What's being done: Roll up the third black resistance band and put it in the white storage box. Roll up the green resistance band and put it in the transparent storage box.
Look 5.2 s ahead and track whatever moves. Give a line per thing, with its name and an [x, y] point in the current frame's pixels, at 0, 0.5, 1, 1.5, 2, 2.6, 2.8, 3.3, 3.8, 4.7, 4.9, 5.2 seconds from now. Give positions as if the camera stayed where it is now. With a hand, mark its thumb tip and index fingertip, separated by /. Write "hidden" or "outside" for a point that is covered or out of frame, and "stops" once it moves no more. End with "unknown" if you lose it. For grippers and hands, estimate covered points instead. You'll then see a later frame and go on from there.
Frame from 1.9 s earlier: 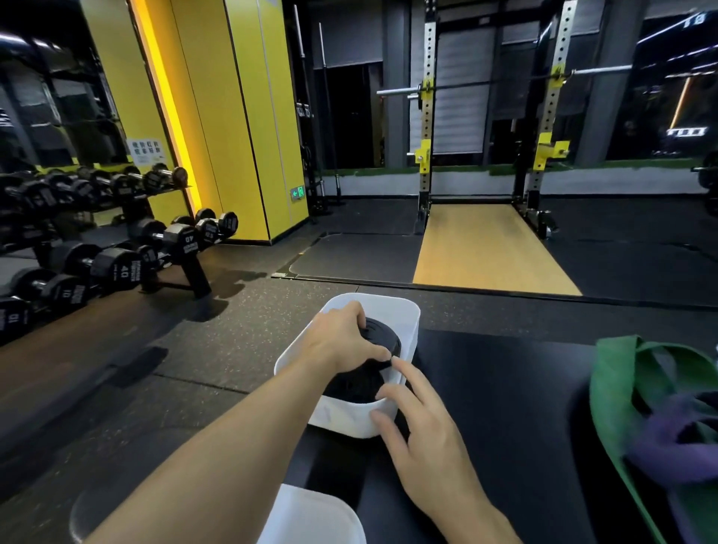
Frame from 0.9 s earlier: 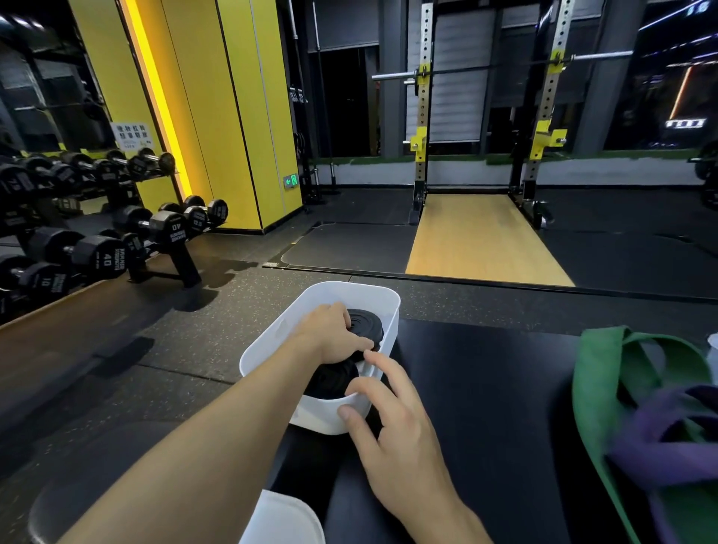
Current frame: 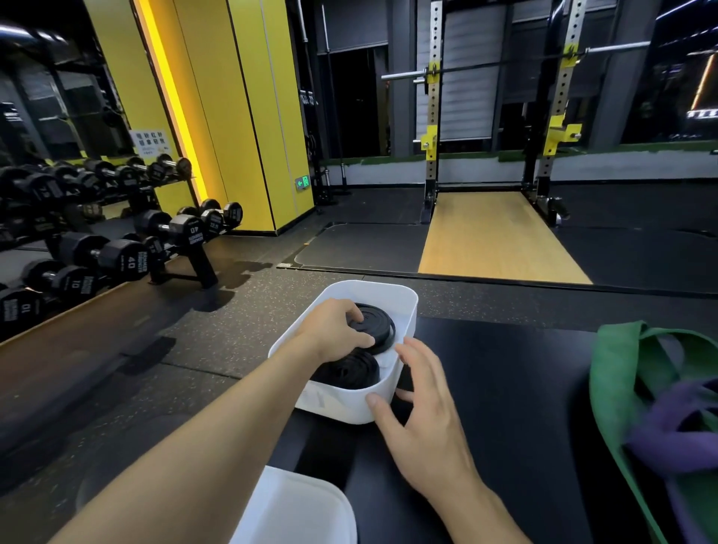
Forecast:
green resistance band: [637, 393] [637, 393] [637, 393] outside outside [686, 487] [682, 479] [599, 429] [640, 469] [656, 467] [621, 454] [601, 436]
purple resistance band: [675, 443] [675, 443] [675, 443] outside outside outside outside outside outside outside outside outside
left hand: [369, 337]/[358, 318] [352, 348]/[356, 354] [467, 438]/[463, 413] outside outside/[680, 543] outside/[622, 515] outside/[642, 515] [519, 543]/[539, 460] outside [703, 529]/[632, 458] [653, 535]/[607, 458] outside/[624, 474]
right hand: [373, 398]/[393, 344] [385, 410]/[385, 391] [499, 497]/[492, 466] outside outside outside outside outside outside outside outside outside/[628, 541]

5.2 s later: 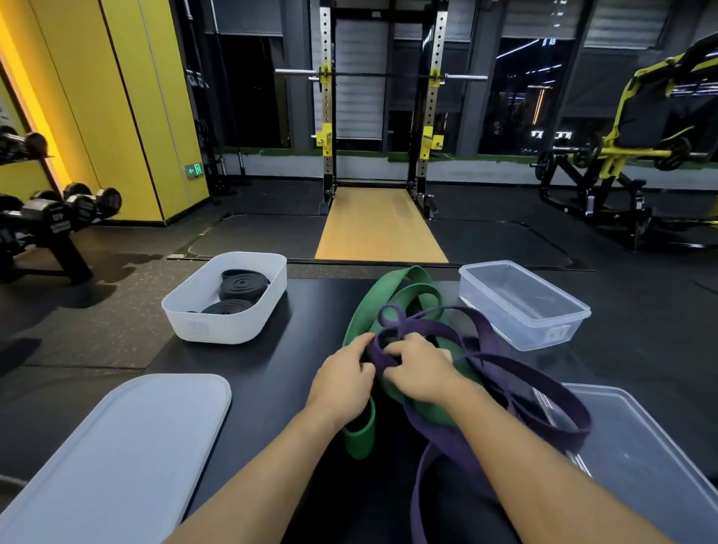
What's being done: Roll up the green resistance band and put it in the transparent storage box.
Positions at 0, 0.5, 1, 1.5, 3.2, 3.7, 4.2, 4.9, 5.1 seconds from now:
green resistance band: [381, 325] [387, 328] [388, 342] [379, 331] hidden [357, 347] [353, 345] [334, 328] [332, 329]
purple resistance band: [471, 393] [492, 397] [489, 396] [477, 384] [478, 386] [519, 371] [505, 400] [508, 431] [498, 432]
left hand: [363, 365]/[376, 332] [370, 362]/[385, 335] [400, 356]/[387, 369] [327, 335]/[314, 338] unknown
right hand: [383, 372]/[378, 365] [436, 325]/[439, 302] [415, 333]/[406, 321] [509, 328]/[495, 321] [487, 330]/[497, 346] [511, 278]/[504, 276] [492, 336]/[463, 333] [474, 410]/[531, 391] [439, 355]/[482, 313]

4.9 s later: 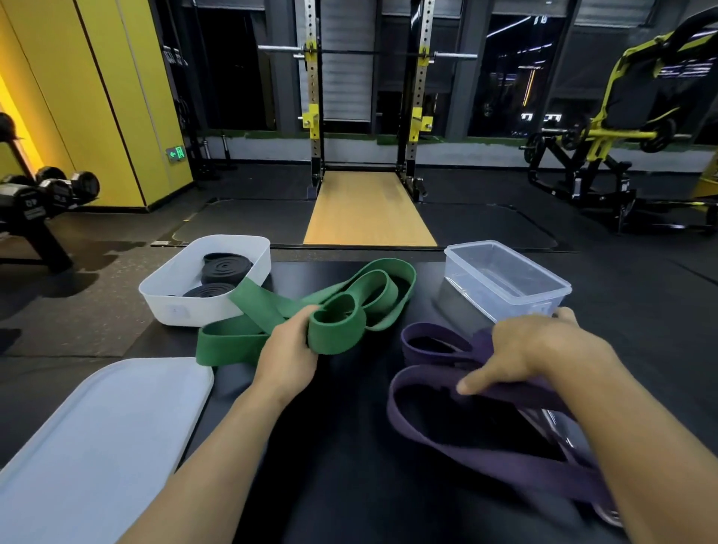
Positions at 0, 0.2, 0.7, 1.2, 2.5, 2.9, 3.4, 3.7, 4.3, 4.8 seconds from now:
green resistance band: [316, 308] [315, 310] [323, 331] [332, 340] [386, 326] [398, 331] [363, 344] [328, 345] [332, 362] [324, 378]
purple resistance band: [488, 404] [478, 405] [554, 386] [541, 396] stops
left hand: [313, 339]/[335, 316] [314, 342]/[338, 320] [358, 381]/[371, 372] [310, 356]/[329, 351] [296, 304]/[285, 315] [341, 326]/[349, 315] [352, 335]/[366, 347] [318, 353]/[329, 358] [340, 367]/[344, 330] [286, 351]/[279, 348]
right hand: [455, 385]/[511, 366] [420, 333]/[464, 290] [441, 355]/[438, 341] [337, 361]/[357, 348] [398, 360]/[418, 352] [399, 360]/[416, 355] [336, 388]/[350, 301] [331, 370]/[312, 364] [376, 382]/[376, 346] [389, 378]/[377, 348]

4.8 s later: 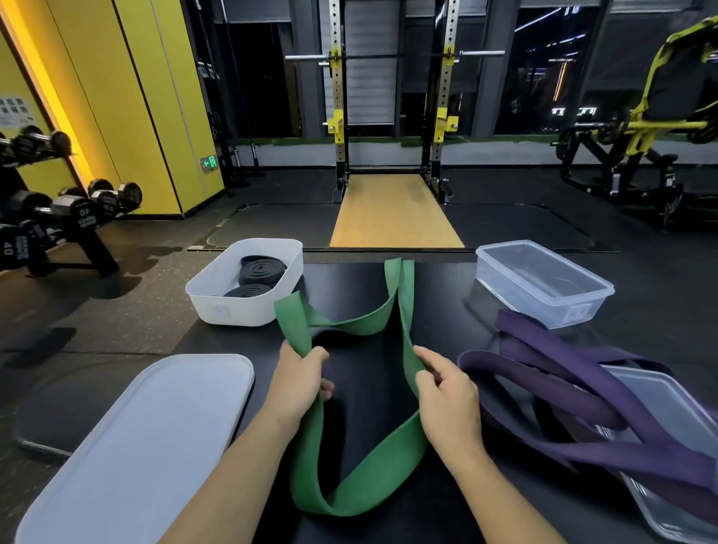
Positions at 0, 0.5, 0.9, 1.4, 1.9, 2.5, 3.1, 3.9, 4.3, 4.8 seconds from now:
green resistance band: [359, 376] [359, 391] [341, 418] [346, 433] [364, 452] [381, 453] [376, 436] [335, 367] [347, 370] [364, 399]
left hand: [322, 348]/[316, 346] [362, 376]/[378, 406] [315, 438]/[345, 419] [294, 411]/[322, 424] [330, 465]/[370, 512] [356, 448]/[385, 473] [383, 429]/[391, 433] [312, 362]/[327, 353] [339, 359]/[352, 350] [356, 439]/[360, 412]
right hand: [424, 377]/[412, 347] [422, 377]/[401, 360] [382, 411]/[397, 370] [361, 463]/[354, 452] [363, 523]/[342, 491] [381, 475]/[359, 473] [369, 478]/[361, 432] [315, 543]/[317, 465] [334, 521]/[351, 511] outside/[339, 500]

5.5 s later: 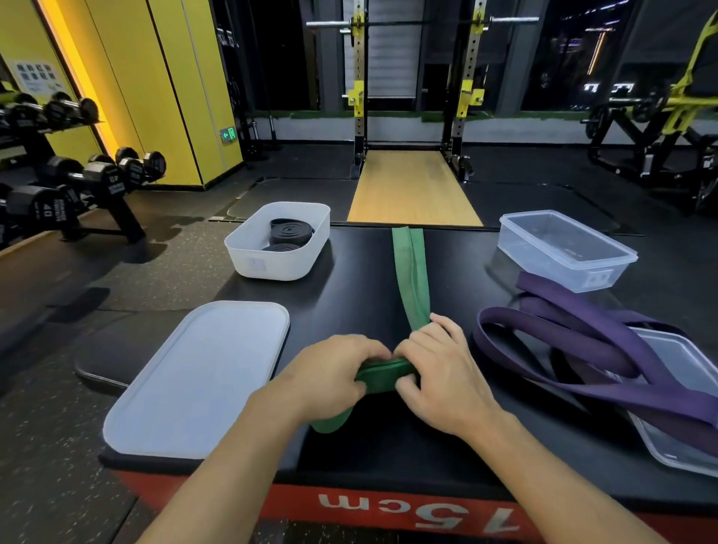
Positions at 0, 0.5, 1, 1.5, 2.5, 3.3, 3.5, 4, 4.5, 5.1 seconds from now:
green resistance band: [409, 331] [423, 330] [420, 330] [417, 329] [426, 324] [434, 323] [438, 321] [397, 334] stops
left hand: [361, 384]/[393, 362] [342, 378]/[368, 373] [358, 348]/[369, 332] [366, 367]/[386, 343] [381, 368]/[377, 346] [346, 374]/[364, 382] [347, 424]/[393, 392] [403, 475]/[395, 393] [395, 434]/[399, 399] [403, 439]/[401, 409]
right hand: [413, 375]/[407, 367] [382, 386]/[404, 383] [380, 390]/[387, 387] [390, 406]/[388, 393] [381, 400]/[383, 375] [404, 386]/[386, 368] [402, 378]/[387, 365] [406, 369]/[390, 343] [414, 379]/[394, 363] [405, 444]/[407, 410]

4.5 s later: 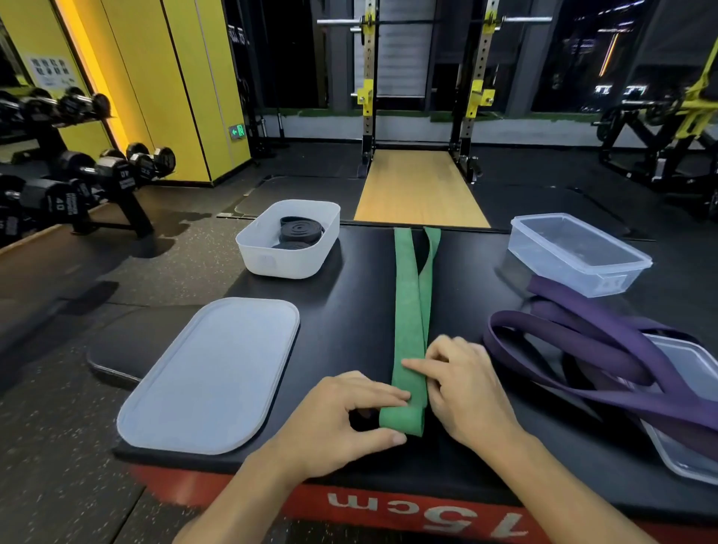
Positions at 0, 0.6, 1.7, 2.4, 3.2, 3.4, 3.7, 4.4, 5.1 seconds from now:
left hand: [406, 435]/[410, 400] [413, 439]/[412, 410] [414, 431]/[415, 438] [419, 451]/[430, 429] [425, 437]/[416, 433] [421, 425]/[419, 420] [414, 440]/[428, 403] [424, 420]/[429, 416] [421, 415]/[417, 389]
right hand: [423, 380]/[403, 363] [416, 445]/[418, 411] [427, 432]/[431, 429] [426, 442]/[436, 444] [425, 454]/[428, 434] [427, 435]/[424, 423] [429, 426]/[432, 430] [425, 449]/[425, 411] [426, 391]/[421, 381]

